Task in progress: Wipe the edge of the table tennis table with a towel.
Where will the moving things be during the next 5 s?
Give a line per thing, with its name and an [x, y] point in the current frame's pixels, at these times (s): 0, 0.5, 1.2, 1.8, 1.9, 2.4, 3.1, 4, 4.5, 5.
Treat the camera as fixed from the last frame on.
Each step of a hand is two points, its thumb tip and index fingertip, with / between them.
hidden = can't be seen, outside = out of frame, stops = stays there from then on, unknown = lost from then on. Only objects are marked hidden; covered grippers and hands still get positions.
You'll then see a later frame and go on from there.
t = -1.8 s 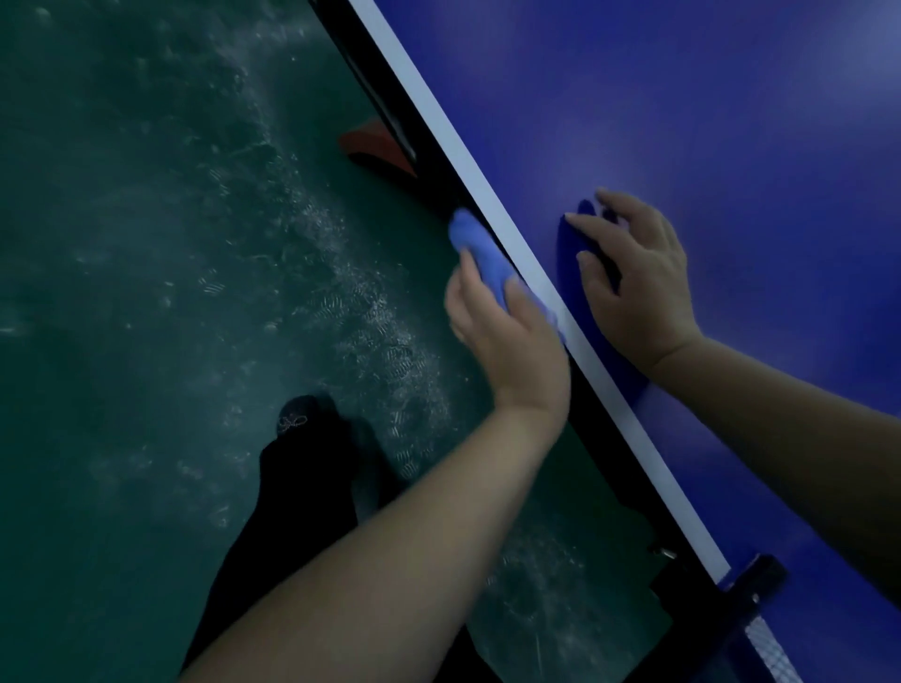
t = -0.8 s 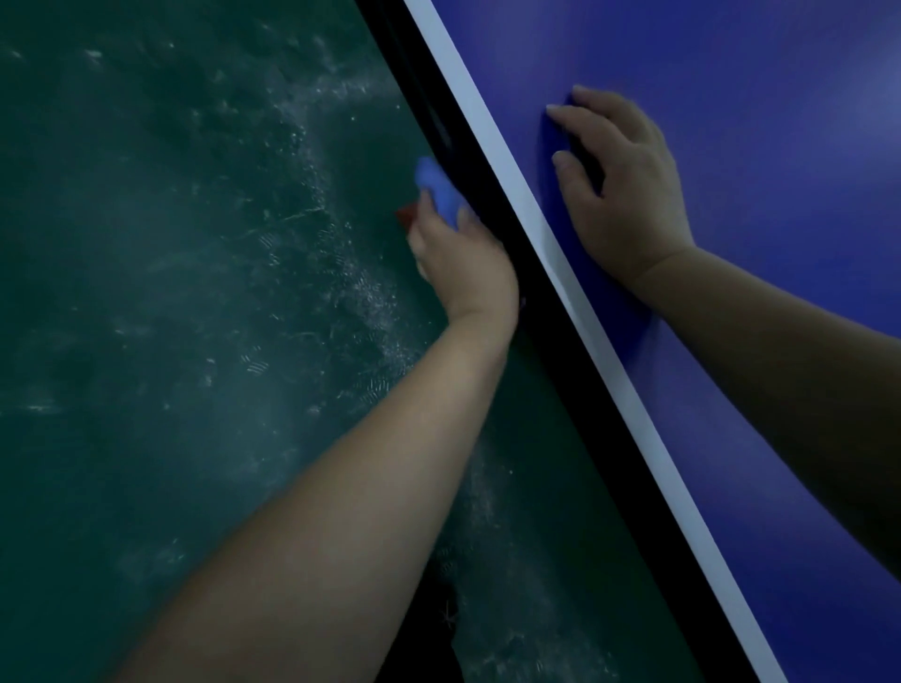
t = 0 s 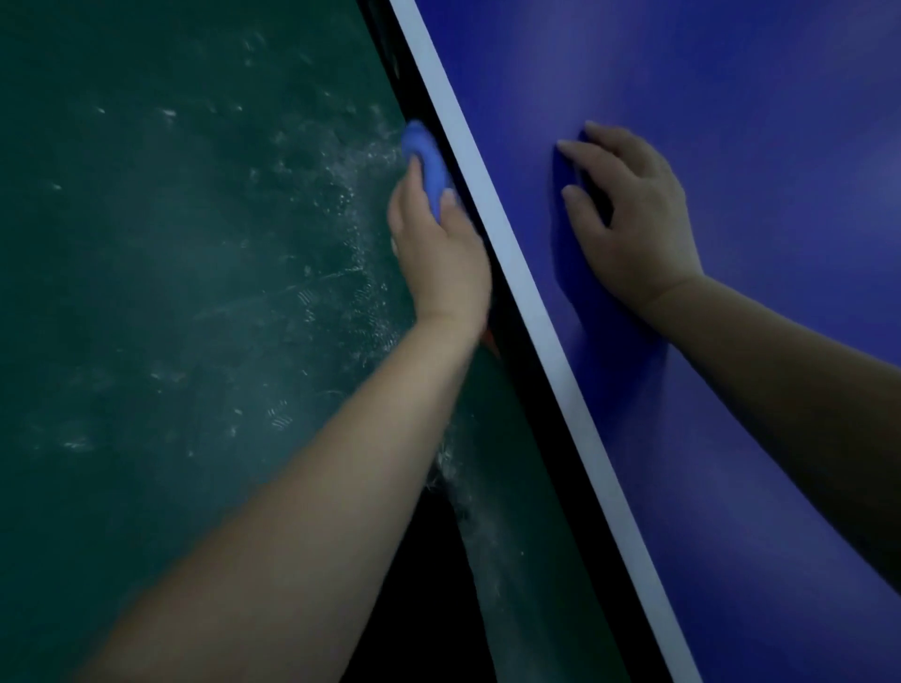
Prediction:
blue towel: [432, 172] [383, 83] outside outside outside outside outside outside outside outside
left hand: [440, 198]/[419, 165] [386, 98]/[360, 79] outside outside outside outside outside outside outside outside
right hand: [575, 181]/[571, 137] [519, 48]/[513, 8] outside outside outside outside outside outside outside outside

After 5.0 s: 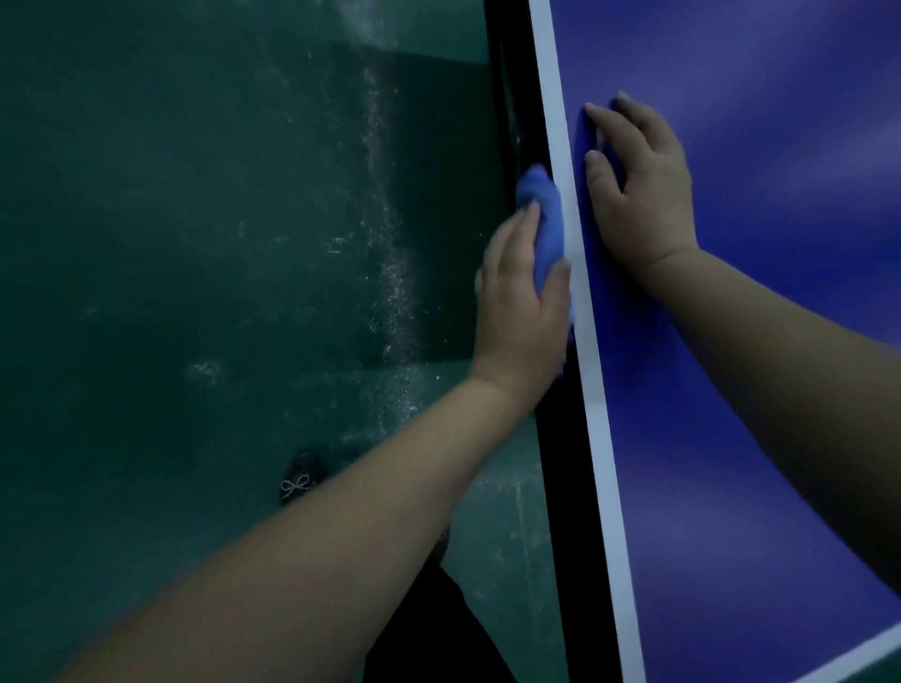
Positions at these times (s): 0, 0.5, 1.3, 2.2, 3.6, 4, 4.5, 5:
blue towel: [548, 237] [517, 51] outside outside outside outside outside outside
left hand: [553, 243]/[527, 194] [525, 84]/[498, 44] outside outside outside outside outside outside
right hand: [599, 152]/[599, 105] [582, 69]/[587, 27] outside outside outside outside outside outside

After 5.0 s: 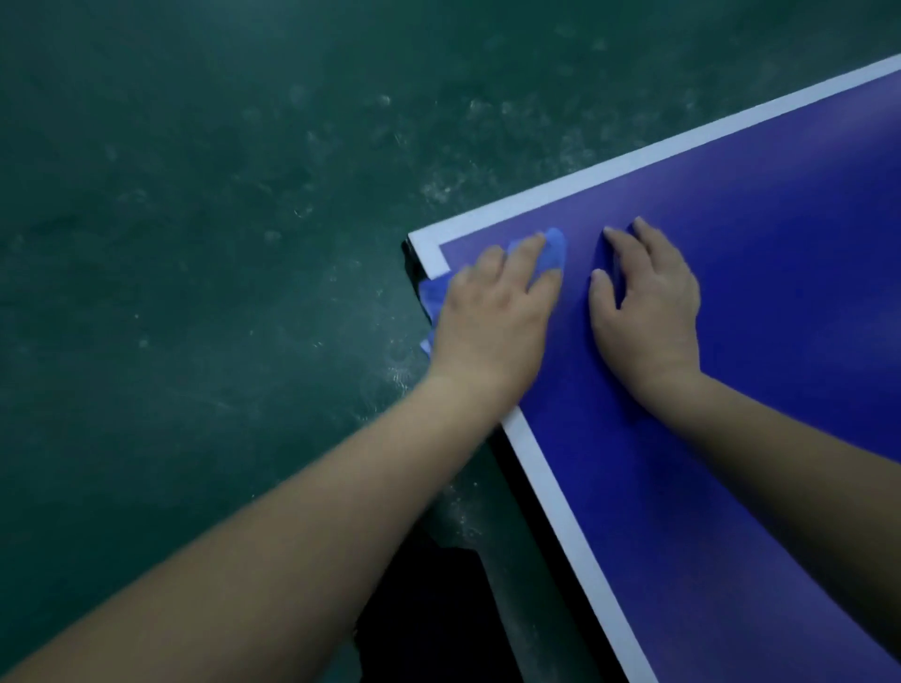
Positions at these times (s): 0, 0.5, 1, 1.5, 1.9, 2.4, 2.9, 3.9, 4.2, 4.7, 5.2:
blue towel: [493, 275] [496, 225] [533, 175] [570, 181] [598, 152] [632, 147] [617, 154] [670, 125] [758, 113] [803, 100] [868, 76]
left hand: [526, 283]/[542, 244] [511, 275]/[542, 238] [532, 154]/[540, 153] [562, 184]/[577, 179] [596, 152]/[611, 151] [636, 139]/[646, 138] [601, 195]/[644, 128] [677, 134]/[690, 128] [752, 125]/[754, 122] [810, 101]/[807, 95] [863, 78]/[856, 80]
right hand: [602, 272]/[615, 230] [612, 280]/[623, 239] [685, 222]/[708, 198] [705, 177]/[734, 163] [702, 181]/[733, 166] [709, 190]/[732, 167] [706, 196]/[727, 169] [826, 160]/[850, 155] [859, 131]/[884, 124] outside outside

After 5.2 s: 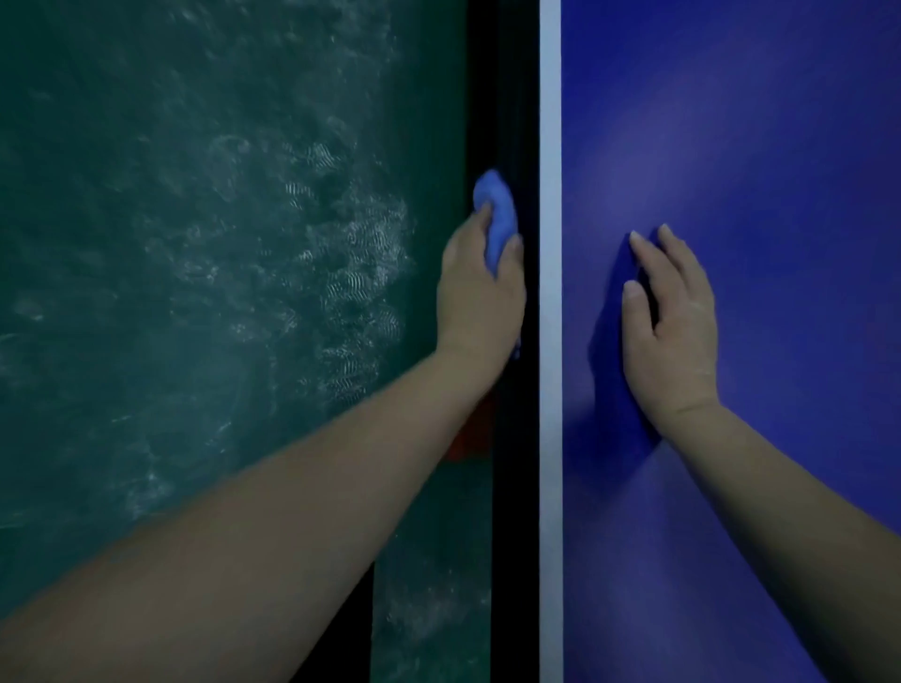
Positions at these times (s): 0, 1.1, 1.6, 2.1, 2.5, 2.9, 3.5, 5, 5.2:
blue towel: [500, 228] [517, 101] outside outside outside outside outside outside outside
left hand: [507, 257]/[485, 221] [524, 113]/[506, 68] outside outside outside outside outside outside outside
right hand: [640, 283]/[642, 235] [648, 91]/[696, 81] outside outside outside outside outside [747, 63]/[757, 45] [746, 62]/[756, 44]

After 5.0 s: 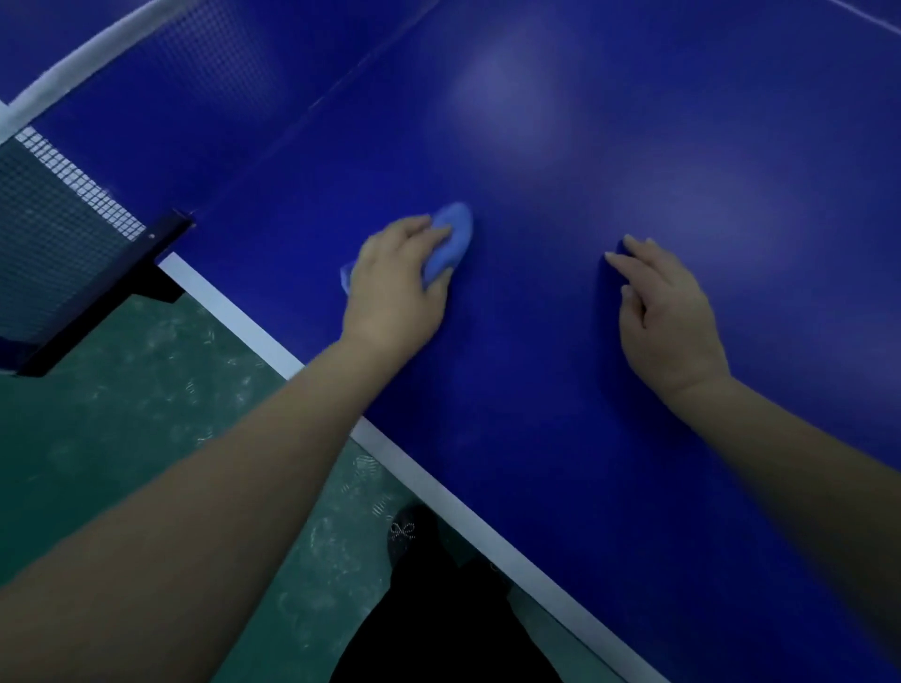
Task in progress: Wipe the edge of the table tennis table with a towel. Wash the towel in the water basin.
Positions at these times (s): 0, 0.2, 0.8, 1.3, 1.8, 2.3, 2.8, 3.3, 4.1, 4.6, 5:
blue towel: [429, 253] [546, 307] [518, 375] [344, 136] [485, 80] [425, 184] [601, 504] [664, 330] outside outside outside
left hand: [455, 268]/[454, 229] [553, 371]/[564, 319] [507, 412]/[527, 363] [373, 149]/[347, 114] [499, 125]/[510, 81] [439, 211]/[439, 167] [549, 548]/[617, 533] [680, 367]/[701, 318] [545, 673]/[605, 679] outside outside
right hand: [636, 289]/[620, 254] [634, 288]/[618, 254] [628, 282]/[615, 246] [619, 257]/[617, 220] [616, 260]/[614, 218] [611, 347]/[607, 301] [733, 563]/[739, 506] [721, 647]/[730, 591] outside outside unknown

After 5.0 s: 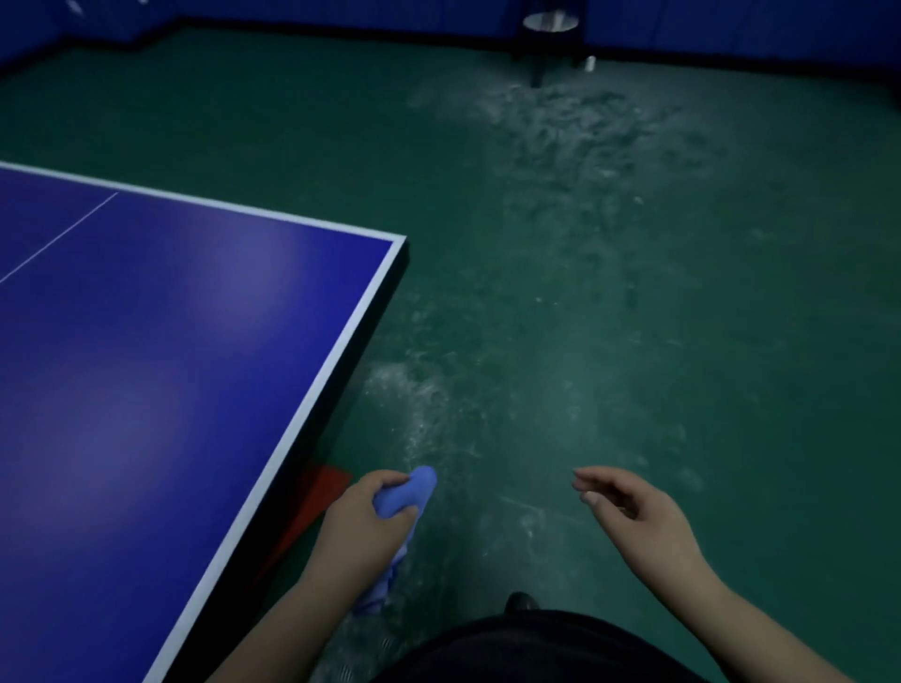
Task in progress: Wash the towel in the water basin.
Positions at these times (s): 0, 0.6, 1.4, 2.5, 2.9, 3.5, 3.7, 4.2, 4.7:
blue towel: [400, 524] [450, 318] [521, 149] [526, 30] [548, 2] outside outside outside outside
left hand: [416, 498]/[415, 473] [457, 303]/[454, 297] [526, 143]/[526, 138] [528, 26]/[528, 24] outside outside outside outside outside
right hand: [590, 494]/[578, 473] [605, 308]/[599, 292] [632, 143]/[629, 130] [606, 37]/[605, 27] [621, 3]/outside outside outside outside outside

